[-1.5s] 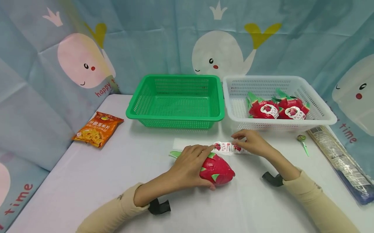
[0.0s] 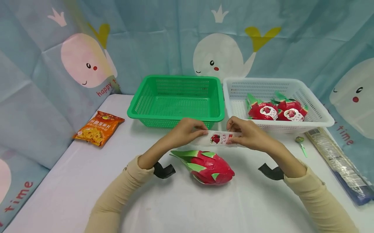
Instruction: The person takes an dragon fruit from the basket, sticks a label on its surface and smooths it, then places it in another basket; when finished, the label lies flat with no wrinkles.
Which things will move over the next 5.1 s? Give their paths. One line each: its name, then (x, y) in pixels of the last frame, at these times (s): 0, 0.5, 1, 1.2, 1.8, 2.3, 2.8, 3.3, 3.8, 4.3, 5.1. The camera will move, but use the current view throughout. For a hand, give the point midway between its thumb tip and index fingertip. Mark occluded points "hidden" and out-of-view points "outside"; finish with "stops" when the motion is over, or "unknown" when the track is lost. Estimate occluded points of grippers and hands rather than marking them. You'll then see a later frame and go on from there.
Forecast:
white and red dragon fruit sticker: (221, 138) (221, 139) (221, 140) (222, 140) (228, 141) (225, 141) (230, 153) (229, 161) (222, 163) (220, 169) (213, 172)
left hand: (205, 134) (206, 131) (205, 132) (204, 132) (202, 132) (214, 137) (218, 151) (217, 159) (212, 161) (214, 170) (208, 177)
right hand: (223, 139) (214, 133) (217, 137) (219, 136) (223, 134) (226, 128) (235, 146) (231, 157) (224, 160) unknown

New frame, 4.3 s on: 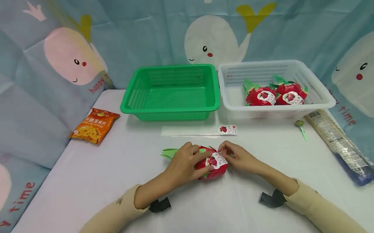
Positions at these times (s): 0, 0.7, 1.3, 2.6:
white and red dragon fruit sticker: (217, 161) (210, 164) (210, 163) hidden
left hand: (209, 162) (203, 170) (199, 163) unknown

